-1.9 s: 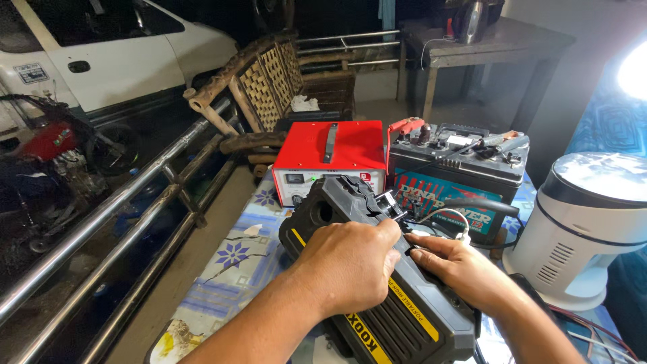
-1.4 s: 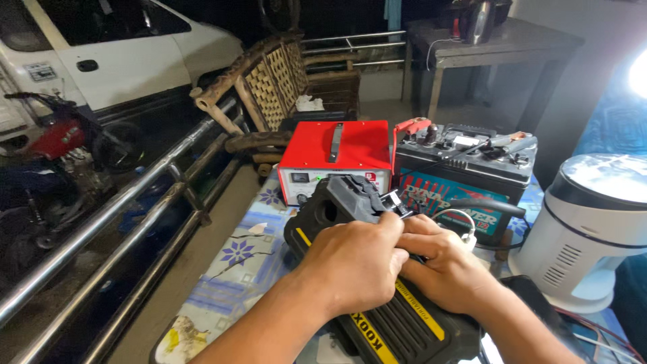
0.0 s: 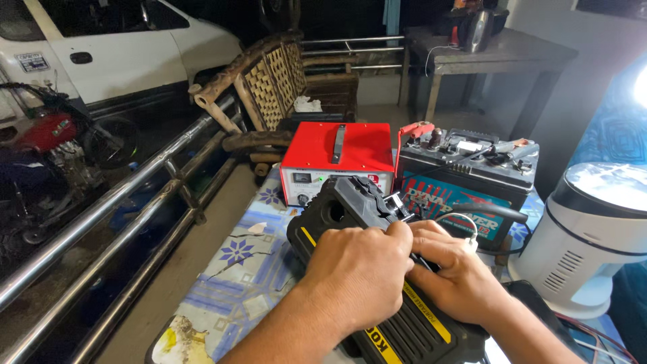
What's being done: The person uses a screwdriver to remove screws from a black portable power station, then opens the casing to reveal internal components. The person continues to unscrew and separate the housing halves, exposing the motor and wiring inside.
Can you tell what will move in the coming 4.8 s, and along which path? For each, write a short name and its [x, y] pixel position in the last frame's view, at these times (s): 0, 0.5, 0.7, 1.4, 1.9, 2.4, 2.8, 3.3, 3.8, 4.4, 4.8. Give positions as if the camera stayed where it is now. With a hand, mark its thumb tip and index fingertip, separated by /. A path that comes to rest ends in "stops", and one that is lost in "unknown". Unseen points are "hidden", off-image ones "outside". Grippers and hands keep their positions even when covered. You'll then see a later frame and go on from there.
left hand: [409, 265]/[391, 249] [405, 255]/[391, 250] [404, 259]/[399, 247] [407, 255]/[398, 247] [427, 252]/[384, 260] [419, 261]/[394, 244] [417, 259]/[394, 249] [418, 251]/[389, 247] [419, 250]/[382, 255] [423, 260]/[383, 260] [408, 266]/[394, 251]
right hand: [405, 273]/[394, 248] [408, 264]/[418, 250] [405, 266]/[399, 249] [409, 262]/[412, 244] [408, 254]/[422, 251] [414, 266]/[406, 246] [409, 266]/[405, 242] [406, 258]/[410, 245] [412, 261]/[409, 248] [413, 262]/[409, 245] [407, 271]/[403, 250]

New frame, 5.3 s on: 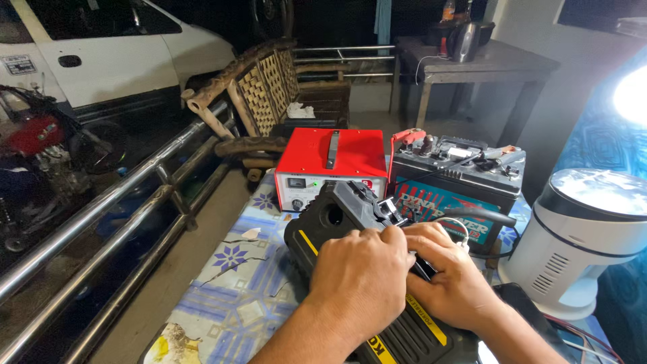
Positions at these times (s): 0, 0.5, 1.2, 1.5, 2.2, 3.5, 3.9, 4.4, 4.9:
black and yellow KOOXU device casing: [387, 287] [386, 290] [384, 291] [386, 287] [385, 286] [385, 290] [385, 290] [385, 281] [354, 278]
gray-handled screwdriver: [402, 253] [404, 252] [402, 252] [401, 252] hidden hidden hidden [384, 250] [315, 271]
left hand: [413, 258]/[388, 249] [412, 258]/[384, 251] [409, 259]/[394, 250] [418, 257]/[381, 257] [416, 249]/[391, 247] [398, 270]/[399, 252] [392, 267]/[393, 245] [382, 256]/[372, 252] [303, 268]/[299, 272]
right hand: [404, 278]/[399, 249] [405, 271]/[399, 250] [398, 271]/[394, 251] [404, 257]/[406, 248] [404, 256]/[411, 247] [401, 271]/[400, 246] [399, 277]/[395, 250] [419, 245]/[422, 218] [385, 278]/[383, 255]

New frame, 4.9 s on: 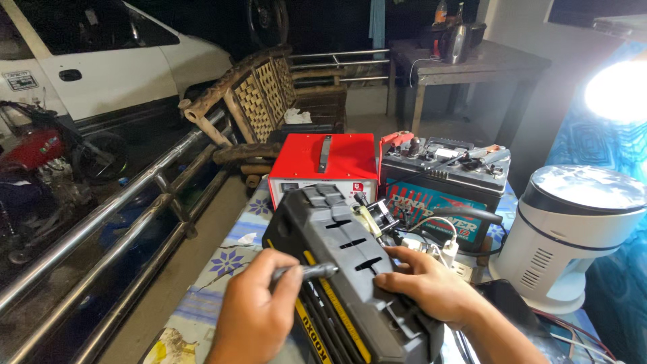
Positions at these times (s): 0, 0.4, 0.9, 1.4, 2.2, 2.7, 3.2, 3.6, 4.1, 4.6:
black and yellow KOOXU device casing: [349, 278] [335, 279] [333, 285] [331, 282] [339, 282] [377, 280] [381, 278] [381, 273] stops
gray-handled screwdriver: [308, 272] [279, 262] [307, 252] [296, 248] [300, 250] [341, 244] [357, 236] [360, 244] [367, 258] [392, 253]
left hand: [297, 269]/[293, 273] [266, 236]/[260, 252] [306, 202]/[294, 213] [285, 197]/[276, 213] [285, 205]/[276, 212] [351, 240]/[327, 236] [366, 247]/[348, 249] [359, 254]/[349, 235] [376, 262]/[367, 251] [401, 261]/[386, 258]
right hand: [379, 278]/[378, 255] [365, 277]/[371, 236] [375, 315]/[376, 260] [369, 313]/[372, 262] [388, 297]/[387, 256] [414, 261]/[415, 242] [415, 291]/[418, 223] [407, 277]/[412, 229] [410, 277]/[412, 229] [403, 284]/[411, 225]

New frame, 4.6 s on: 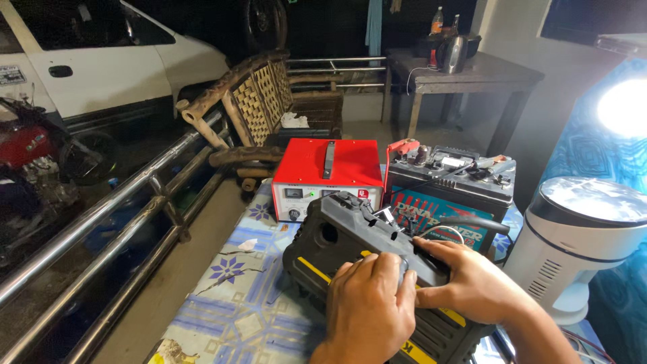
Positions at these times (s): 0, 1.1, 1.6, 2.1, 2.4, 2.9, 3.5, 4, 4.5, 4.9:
black and yellow KOOXU device casing: [389, 285] [380, 281] [380, 280] [383, 285] [383, 281] [386, 288] [387, 282] [381, 310] [374, 303] [375, 313]
gray-handled screwdriver: [402, 266] [392, 273] [387, 272] [400, 260] [424, 248] [423, 259] [401, 263] [380, 237] [347, 248] [356, 236]
left hand: [412, 275]/[397, 271] [404, 275]/[391, 261] [405, 270]/[389, 261] [404, 261]/[393, 242] [374, 257]/[351, 227] [395, 305]/[358, 221] [418, 263]/[404, 246] [387, 217]/[381, 224] [344, 223]/[332, 229] [354, 213]/[345, 217]
right hand: [411, 297]/[416, 236] [405, 306]/[415, 240] [399, 304]/[414, 238] [401, 291]/[397, 240] [423, 257]/[415, 237] [418, 265]/[413, 245] [416, 296]/[417, 237] [424, 304]/[425, 278] [443, 310]/[393, 264] [449, 309]/[396, 252]

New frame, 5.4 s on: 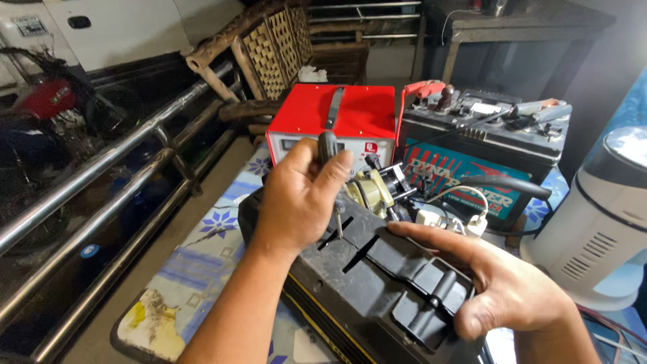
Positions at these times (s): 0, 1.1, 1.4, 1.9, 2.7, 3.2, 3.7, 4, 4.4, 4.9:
black and yellow KOOXU device casing: [354, 283] [361, 285] [362, 282] [365, 276] [382, 269] [369, 264] [368, 265] [377, 262] stops
gray-handled screwdriver: [332, 177] [342, 201] [347, 203] [353, 191] [371, 175] [352, 164] [355, 170] [361, 188] [343, 217] [377, 213]
left hand: [347, 156]/[338, 168] [351, 172]/[342, 183] [358, 171]/[345, 184] [361, 175]/[343, 178] [358, 173]/[342, 172] [347, 152]/[327, 153] [349, 159]/[331, 158] [355, 183]/[335, 181] [366, 209]/[342, 209] [396, 212]/[382, 203]
right hand: [475, 328]/[397, 233] [440, 288]/[388, 231] [442, 275]/[391, 231] [442, 268]/[396, 233] [487, 229]/[426, 208] [460, 273]/[425, 207] [431, 273]/[425, 200] [436, 279]/[418, 214] [435, 274]/[415, 215] [439, 271]/[417, 217]

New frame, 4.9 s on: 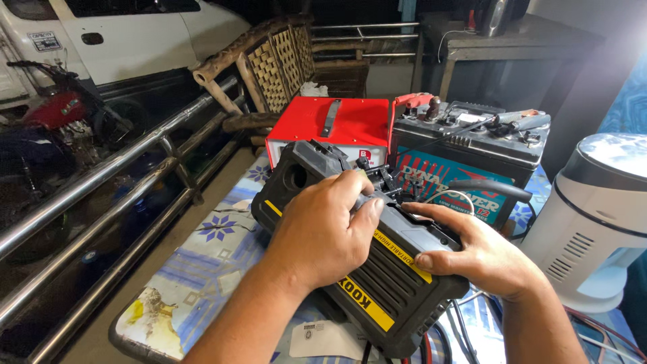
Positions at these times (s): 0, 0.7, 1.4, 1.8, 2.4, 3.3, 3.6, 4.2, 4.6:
gray-handled screwdriver: [362, 202] hidden hidden hidden [361, 202] [302, 157] [300, 153] [342, 202] [334, 206]
left hand: [378, 200]/[367, 193] [384, 178]/[347, 201] [376, 178]/[359, 180] [376, 171]/[345, 179] [391, 197]/[367, 201] [299, 157]/[292, 158] [294, 155]/[285, 157] [371, 192]/[348, 194] [359, 192]/[339, 200]

